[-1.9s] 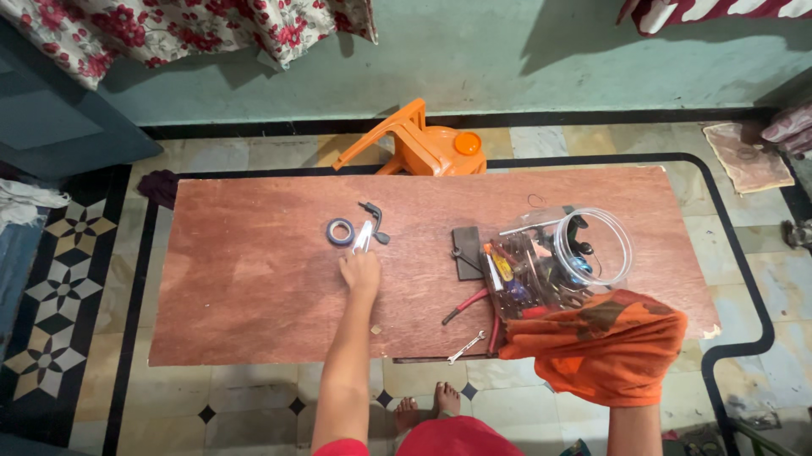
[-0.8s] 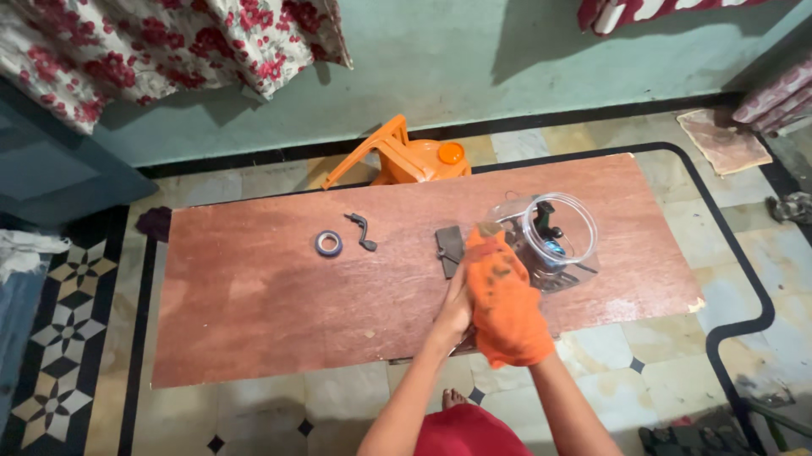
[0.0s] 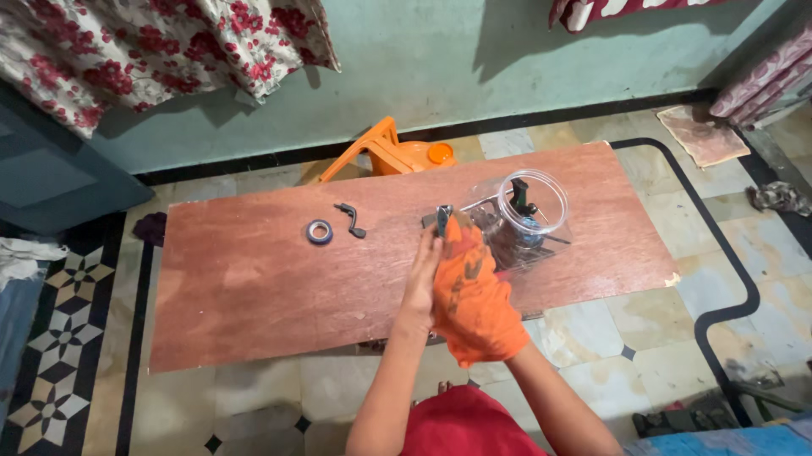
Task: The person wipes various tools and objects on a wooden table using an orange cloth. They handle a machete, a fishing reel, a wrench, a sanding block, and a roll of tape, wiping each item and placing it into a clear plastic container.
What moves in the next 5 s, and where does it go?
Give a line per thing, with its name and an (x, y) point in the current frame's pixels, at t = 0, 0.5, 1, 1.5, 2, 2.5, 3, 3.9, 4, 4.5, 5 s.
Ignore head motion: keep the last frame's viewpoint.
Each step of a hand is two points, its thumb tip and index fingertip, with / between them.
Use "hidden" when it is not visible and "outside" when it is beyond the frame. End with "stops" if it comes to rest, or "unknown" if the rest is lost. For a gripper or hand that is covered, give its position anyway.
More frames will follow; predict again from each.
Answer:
orange cloth: (473, 298) (477, 285) (482, 310) (455, 336) (462, 304) (447, 304) (481, 310) (466, 283) (470, 272) (440, 276) (457, 259)
silver stapler with blue tips: (441, 223) (433, 228) (434, 242) (402, 227) (391, 232) (381, 237) (410, 258) (422, 222) (432, 220) (396, 199) (403, 232)
left hand: (439, 242)/(449, 225) (442, 234)/(446, 217) (443, 258)/(443, 232) (408, 236)/(402, 214) (400, 231)/(421, 232) (357, 238)/(388, 229) (376, 238)/(385, 234) (417, 233)/(419, 241) (423, 236)/(426, 237) (396, 219)/(393, 208) (417, 223)/(405, 221)
right hand: (436, 305)/(444, 242) (442, 283)/(450, 233) (440, 302)/(450, 248) (415, 325)/(417, 274) (440, 323)/(426, 259) (416, 327)/(406, 305) (448, 257)/(452, 247) (441, 259)/(441, 220) (439, 253)/(440, 216) (410, 264)/(413, 216) (409, 243)/(412, 211)

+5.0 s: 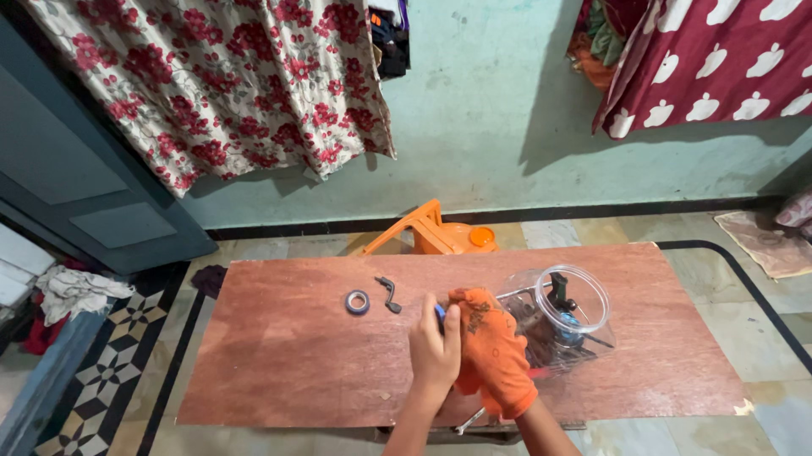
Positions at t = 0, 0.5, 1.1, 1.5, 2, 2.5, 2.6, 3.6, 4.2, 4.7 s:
orange cloth: (492, 351) (486, 381) (492, 375) (479, 394) (481, 404) (480, 432) (482, 438) (467, 402) (453, 392) (469, 418)
silver stapler with blue tips: (440, 314) (430, 312) (418, 310) (416, 304) (418, 317) (384, 334) (378, 338) (353, 318) (357, 318) (353, 331)
left hand: (455, 308)/(444, 303) (405, 307)/(407, 312) (386, 286)/(416, 293) (392, 284)/(424, 298) (394, 305)/(425, 316) (321, 300)/(359, 309) (307, 297)/(346, 305) (267, 283)/(308, 284) (281, 288)/(327, 289) (254, 300)/(301, 297)
right hand: (446, 329)/(451, 297) (458, 342)/(454, 316) (461, 373)/(449, 329) (455, 408)/(436, 357) (451, 414)/(431, 375) (444, 419)/(418, 400) (435, 405)/(416, 405) (418, 364)/(404, 378) (410, 360)/(396, 367) (432, 435)/(417, 400)

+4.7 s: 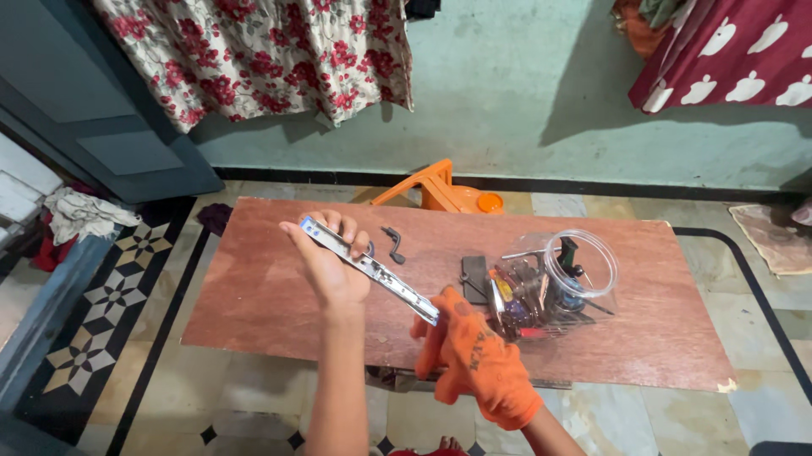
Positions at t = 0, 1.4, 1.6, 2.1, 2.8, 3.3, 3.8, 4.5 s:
orange cloth: (476, 358) (479, 295) (481, 289) (475, 294) (430, 262) (482, 306) (426, 287) (431, 296)
silver stapler with blue tips: (370, 269) (450, 230) (449, 227) (436, 232) (424, 209) (441, 211) (434, 213) (420, 221)
left hand: (278, 225)/(323, 229) (484, 234)/(468, 224) (480, 229)/(473, 227) (458, 239)/(443, 234) (446, 209)/(425, 206) (460, 207)/(451, 191) (442, 213)/(471, 197) (423, 182)/(421, 198)
right hand: (439, 369)/(428, 337) (457, 281)/(451, 246) (456, 269)/(450, 242) (444, 282)/(433, 258) (485, 272)/(491, 243) (474, 218)/(475, 213) (451, 265)/(450, 234) (449, 269)/(449, 244)

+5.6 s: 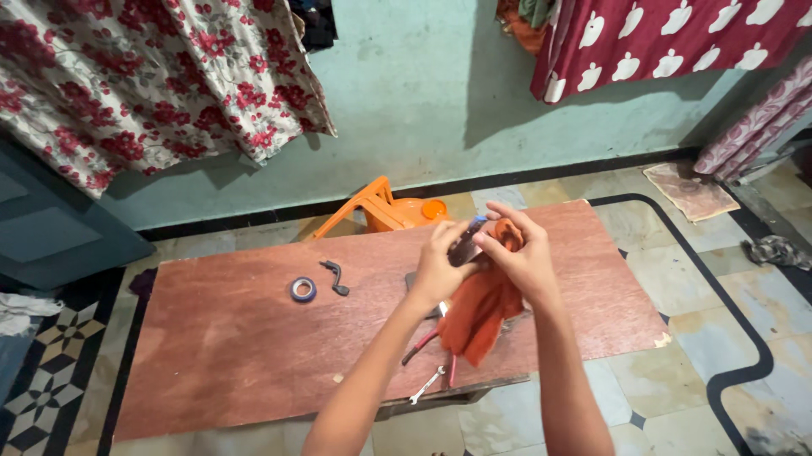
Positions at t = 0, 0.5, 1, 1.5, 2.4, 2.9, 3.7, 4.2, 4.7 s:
orange cloth: (482, 304) (527, 307) (526, 311) (513, 319) (515, 317) (515, 288) (498, 323) stops
silver stapler with blue tips: (468, 241) (509, 240) (494, 246) hidden hidden hidden hidden hidden hidden
clear plastic container of tools: (479, 282) (479, 282) (479, 282) (479, 282) (479, 282) (479, 282) (477, 264) (488, 263) (486, 265)
left hand: (486, 264)/(472, 222) (518, 250)/(511, 217) (501, 255)/(493, 228) (410, 313)/(403, 305) (363, 314)/(364, 317) (390, 319)/(379, 303) (421, 314)/(424, 297) (416, 318)/(417, 307) (426, 309)/(405, 299)
right hand: (482, 236)/(488, 203) (515, 254)/(522, 214) (503, 254)/(512, 242) (484, 248)/(491, 249) (491, 235)/(495, 243) (549, 221)/(538, 224) (491, 291)/(504, 271) (519, 267)/(536, 266) (511, 276)/(525, 272)

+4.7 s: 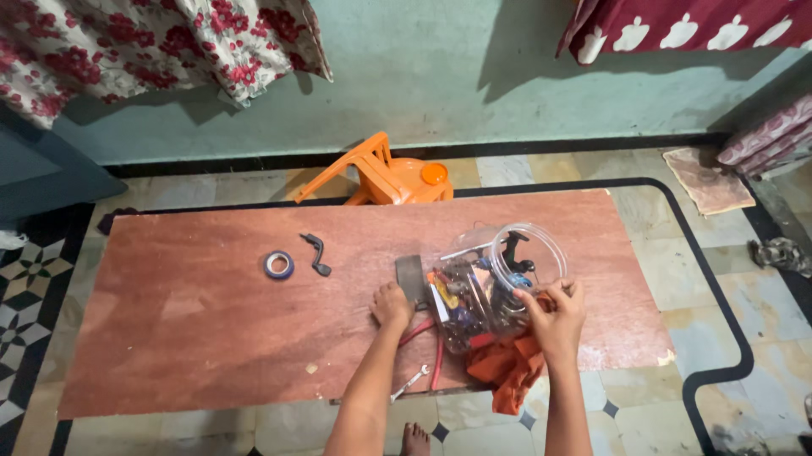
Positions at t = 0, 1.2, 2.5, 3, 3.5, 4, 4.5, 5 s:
orange cloth: (506, 367) (506, 367) (345, 398) (337, 383) (364, 410) (333, 366) (387, 398) (360, 352)
dark grey sanding block: (411, 280) (381, 247) (343, 262) (330, 261) (346, 296) (336, 271) (344, 283) (316, 300)
clear plastic container of tools: (495, 289) (485, 290) (454, 374) stops
left hand: (415, 300)/(393, 286) (388, 250)/(387, 235) (320, 256)/(381, 221) (276, 244)/(335, 211) (310, 240)/(358, 245) (312, 225)/(325, 235) (301, 252)/(337, 230) (226, 267)/(298, 248)
right hand: (519, 294)/(536, 291) (510, 302)/(526, 291) (358, 300)/(347, 251) (366, 349)/(337, 337) (391, 274)/(355, 245) (381, 344)/(355, 314) (379, 296)/(352, 257) (421, 265)/(418, 224)

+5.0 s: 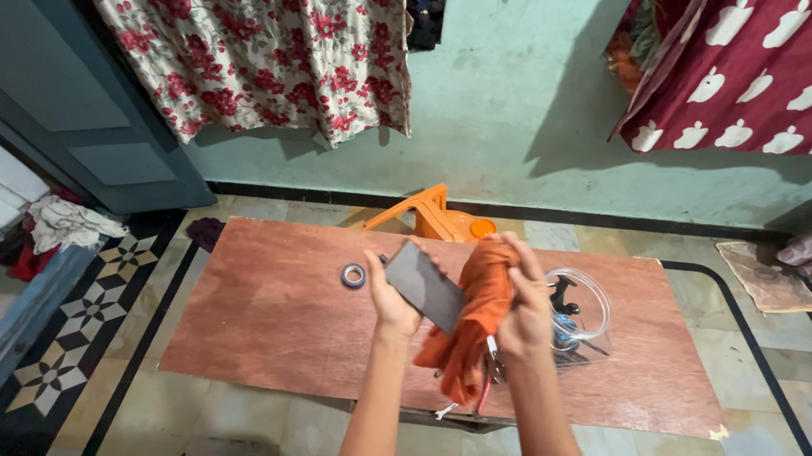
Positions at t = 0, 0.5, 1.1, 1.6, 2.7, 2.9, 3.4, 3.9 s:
orange cloth: (472, 317) (486, 320) (470, 340) (483, 343) (452, 352) (441, 380) (472, 395) (586, 417)
dark grey sanding block: (425, 286) (434, 284) (441, 278) (432, 280) (443, 287) (425, 281) (482, 293) (606, 318)
left hand: (360, 251)/(415, 246) (414, 243)/(451, 239) (416, 255)/(434, 235) (475, 288)/(461, 233) (419, 244)/(429, 246) (397, 229)/(405, 234) (441, 246)/(467, 252) (550, 308)/(553, 291)
right hand: (510, 273)/(511, 240) (441, 274)/(429, 252) (495, 327)/(480, 304) (487, 280)/(473, 260) (463, 302)/(452, 289) (456, 347)/(444, 333) (487, 336)/(495, 316) (626, 334)/(627, 350)

